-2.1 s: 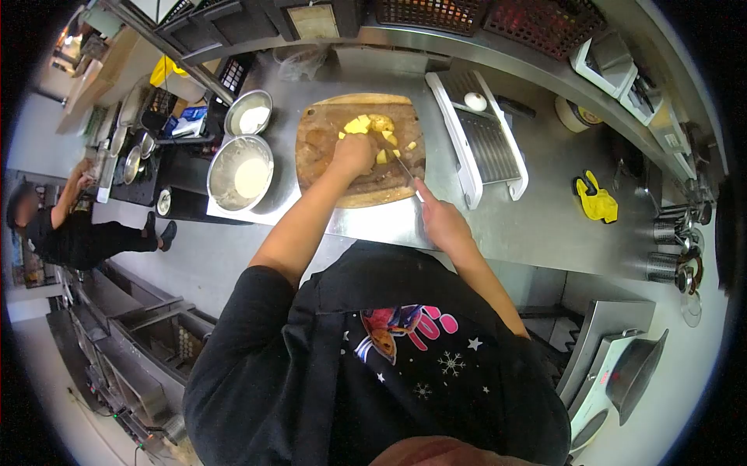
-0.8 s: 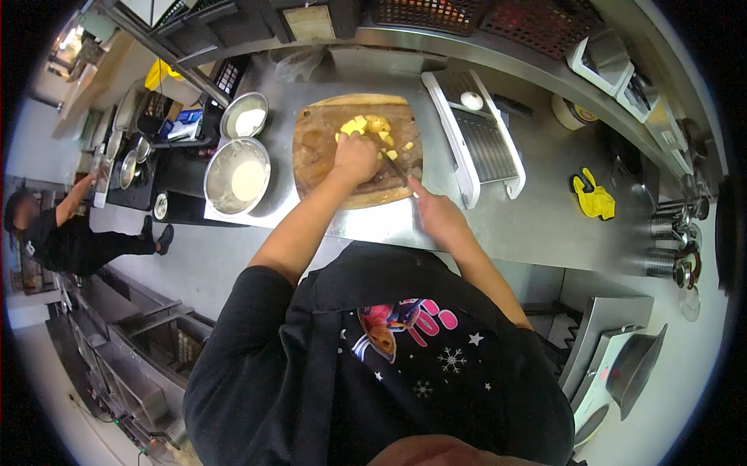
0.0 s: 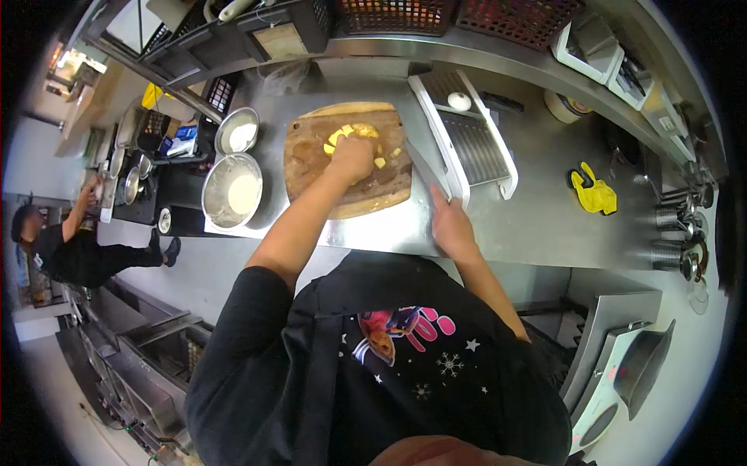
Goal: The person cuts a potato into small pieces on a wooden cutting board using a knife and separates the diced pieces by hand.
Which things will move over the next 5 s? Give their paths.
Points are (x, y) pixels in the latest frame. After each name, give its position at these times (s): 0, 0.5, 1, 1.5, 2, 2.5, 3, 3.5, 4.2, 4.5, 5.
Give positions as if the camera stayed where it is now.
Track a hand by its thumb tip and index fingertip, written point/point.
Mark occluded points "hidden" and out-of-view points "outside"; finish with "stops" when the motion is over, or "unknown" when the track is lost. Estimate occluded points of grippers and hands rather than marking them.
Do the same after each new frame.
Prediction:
kitchen knife with dark handle: (430, 178) (438, 187) (421, 192) hidden hidden hidden hidden (410, 218) stops
handful of diced potato: (341, 134) (341, 134) (341, 134) (341, 134) (341, 134) (341, 134) (341, 134) (339, 141) (344, 123) (335, 136) (326, 150)
small potato scrap: (396, 151) (404, 146) (363, 203) (300, 391) hidden hidden hidden hidden hidden hidden hidden
left hand: (369, 156)/(370, 152) (403, 148)/(403, 146) (366, 220)/(367, 213) (304, 396)/(297, 393) outside outside (273, 450)/(272, 449) (241, 376)/(238, 374) (265, 232)/(272, 229) (311, 132)/(328, 127) (304, 139)/(325, 135)
right hand: (439, 212)/(436, 187) (449, 223)/(447, 196) (431, 217)/(429, 189) (373, 209)/(369, 189) (310, 328)/(297, 317) (306, 344)/(294, 335) (336, 232)/(331, 225) (349, 139)/(322, 132) (339, 136)/(326, 118) (332, 150)/(316, 127) (336, 147)/(320, 136)

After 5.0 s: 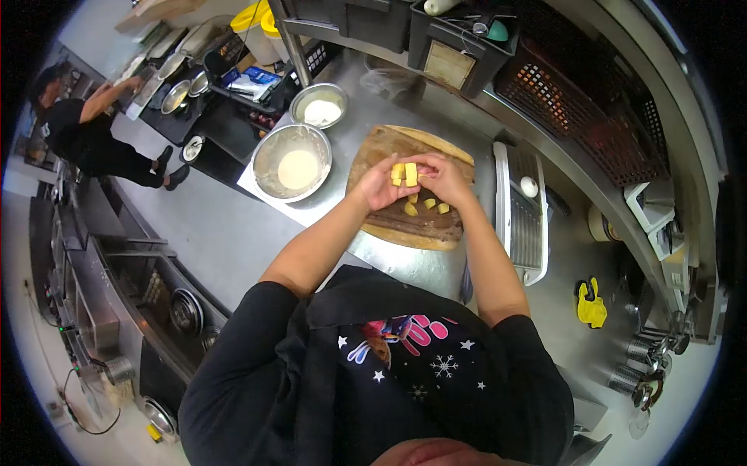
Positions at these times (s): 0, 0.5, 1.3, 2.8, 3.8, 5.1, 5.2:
handful of diced potato: (405, 174) (402, 180) (398, 177) (402, 177) (409, 172) (413, 188) (413, 188)
left hand: (397, 155)/(417, 161) (401, 166)/(417, 171) (385, 157)/(400, 165) (353, 161)/(394, 157) (353, 155)/(400, 148) (404, 200)/(406, 178) (403, 199)/(404, 182)
right hand: (421, 178)/(412, 161) (410, 176)/(410, 169) (434, 146)/(426, 168) (487, 155)/(444, 147) (494, 156)/(448, 145) (438, 181)/(435, 168) (446, 184)/(445, 171)

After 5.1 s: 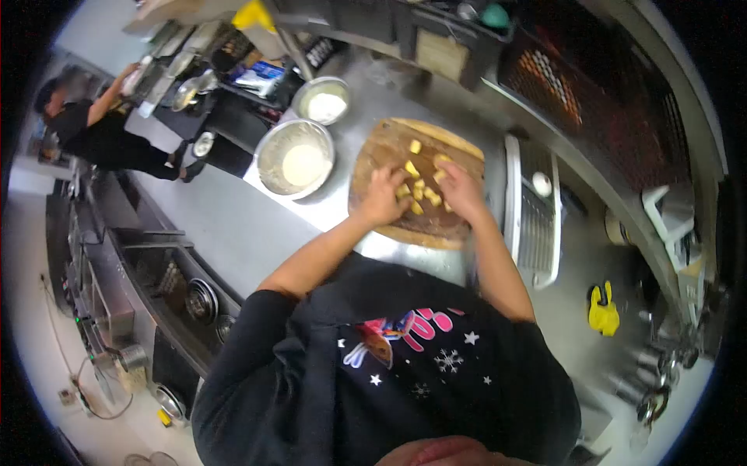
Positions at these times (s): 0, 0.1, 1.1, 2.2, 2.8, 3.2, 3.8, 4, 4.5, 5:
kitchen knife with dark handle: hidden hidden (494, 202) (488, 227) (487, 209) (416, 178) (419, 173) stops
yellow potato chunk: hidden hidden hidden (418, 136) (427, 148) (432, 171) (429, 163) stops
left hand: (408, 198)/(409, 175) (405, 197)/(406, 179) (396, 203)/(396, 189) (425, 135)/(415, 135) (420, 144)/(430, 140) (424, 161)/(438, 161) (423, 164)/(435, 160) stops
right hand: (441, 179)/(439, 164) (452, 181)/(451, 167) (489, 222)/(492, 198) (476, 260)/(486, 237) (479, 246)/(502, 216) (424, 208)/(447, 173) (420, 199)/(441, 166) (420, 198)/(439, 166) (420, 198)/(436, 166) (420, 193)/(435, 161)

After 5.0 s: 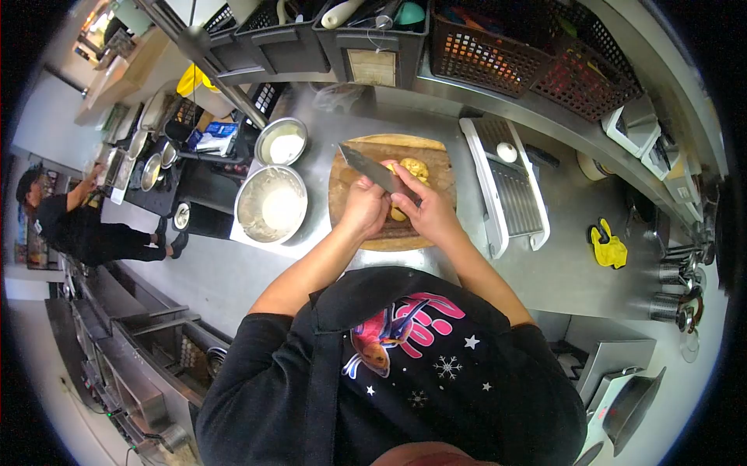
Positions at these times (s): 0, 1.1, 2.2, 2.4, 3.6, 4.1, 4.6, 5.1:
kitchen knife with dark handle: (385, 179) (370, 177) (338, 199) (341, 198) (350, 202) (364, 199) (372, 194) (384, 188)
yellow potato chunk: (389, 167) (367, 173) (346, 203) (350, 207) (349, 200) (348, 197) (383, 190) (393, 186)
left hand: (388, 177)/(393, 161) (370, 176)/(371, 169) (339, 200)/(347, 195) (345, 203)/(351, 199) (348, 199)/(354, 191) (344, 199)/(348, 188) (374, 191)/(382, 180) (387, 185)/(395, 175)
right hand: (393, 199)/(397, 165) (376, 190)/(371, 168) (347, 212)/(343, 194) (351, 214)/(346, 197) (355, 212)/(347, 194) (368, 199)/(361, 189) (385, 219)/(389, 182) (400, 212)/(403, 175)

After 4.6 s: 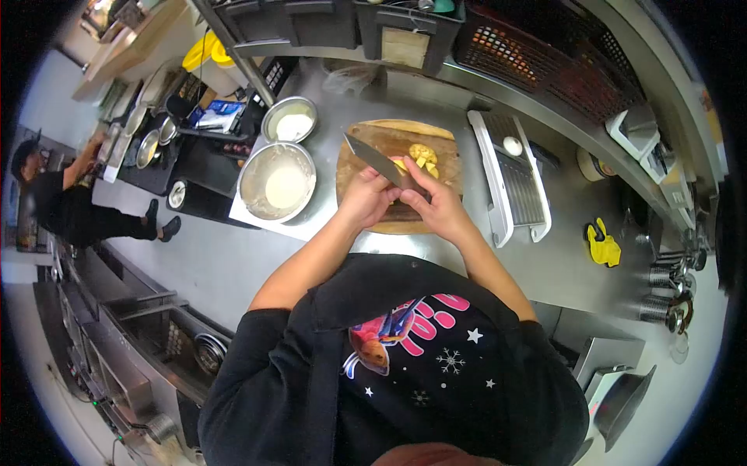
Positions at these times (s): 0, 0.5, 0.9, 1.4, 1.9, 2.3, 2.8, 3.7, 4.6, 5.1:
kitchen knife with dark handle: (391, 171) (401, 167) (400, 167) (399, 168) (399, 170) (399, 172) (398, 173) (406, 169) (467, 173) (471, 185)
yellow potato chunk: (400, 169) (410, 166) (408, 165) (408, 167) (409, 166) (408, 165) (410, 167) (416, 170) (380, 134) (380, 134)
left hand: (391, 169)/(399, 159) (404, 165)/(412, 155) (400, 168)/(407, 161) (401, 169)/(409, 158) (403, 168)/(410, 158) (400, 167)/(409, 160) (399, 165)/(410, 163) (405, 168)/(412, 162) (385, 159)/(394, 155) (377, 164)/(376, 160)
right hand: (404, 196)/(408, 160) (416, 191)/(421, 156) (416, 188)/(420, 153) (414, 192)/(418, 160) (413, 194)/(419, 160) (416, 194)/(416, 160) (413, 197)/(417, 165) (421, 191)/(419, 166) (466, 174)/(467, 163) (470, 176)/(464, 175)

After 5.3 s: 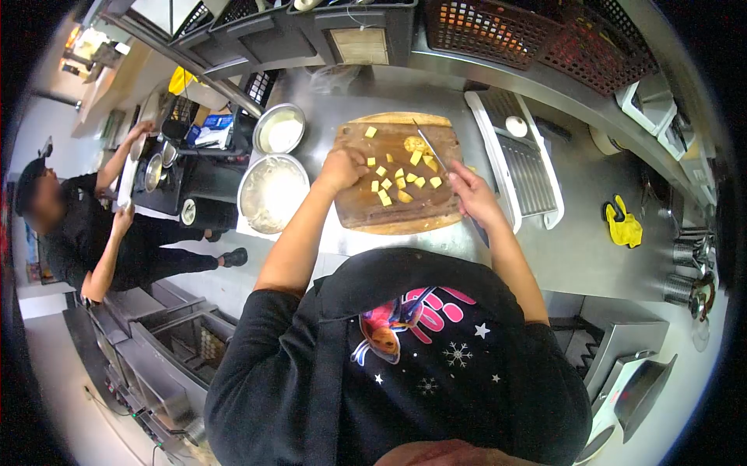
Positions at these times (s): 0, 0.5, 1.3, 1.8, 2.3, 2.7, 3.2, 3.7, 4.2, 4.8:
kitchen knife with dark handle: (445, 169) (419, 169) (406, 167) (415, 162) (439, 160) (439, 157) (463, 167) (450, 166) (412, 170) (471, 159)
yellow potato chunk: (370, 161) (382, 158) (389, 166) (401, 161) (423, 149) (428, 152) (366, 147) stops
small potato cube: (381, 170) (381, 170) (381, 170) (381, 170) (381, 170) (381, 170) (381, 170) (389, 162) (401, 172) (367, 117)
left hand: (360, 167)/(362, 159) (389, 163)/(390, 152) (399, 166)/(405, 154) (405, 167)/(405, 155) (423, 157)/(422, 145) (433, 153)/(432, 144) (363, 152)/(363, 140) (386, 168)/(390, 161) (397, 150)/(412, 160) (373, 130)/(372, 119)
right hand: (451, 177)/(452, 165) (424, 189)/(432, 156) (411, 191)/(417, 155) (419, 188)/(421, 155) (445, 174)/(440, 151) (441, 177)/(445, 147) (463, 170)/(464, 155) (448, 175)/(454, 155) (420, 193)/(432, 155) (471, 169)/(477, 152)

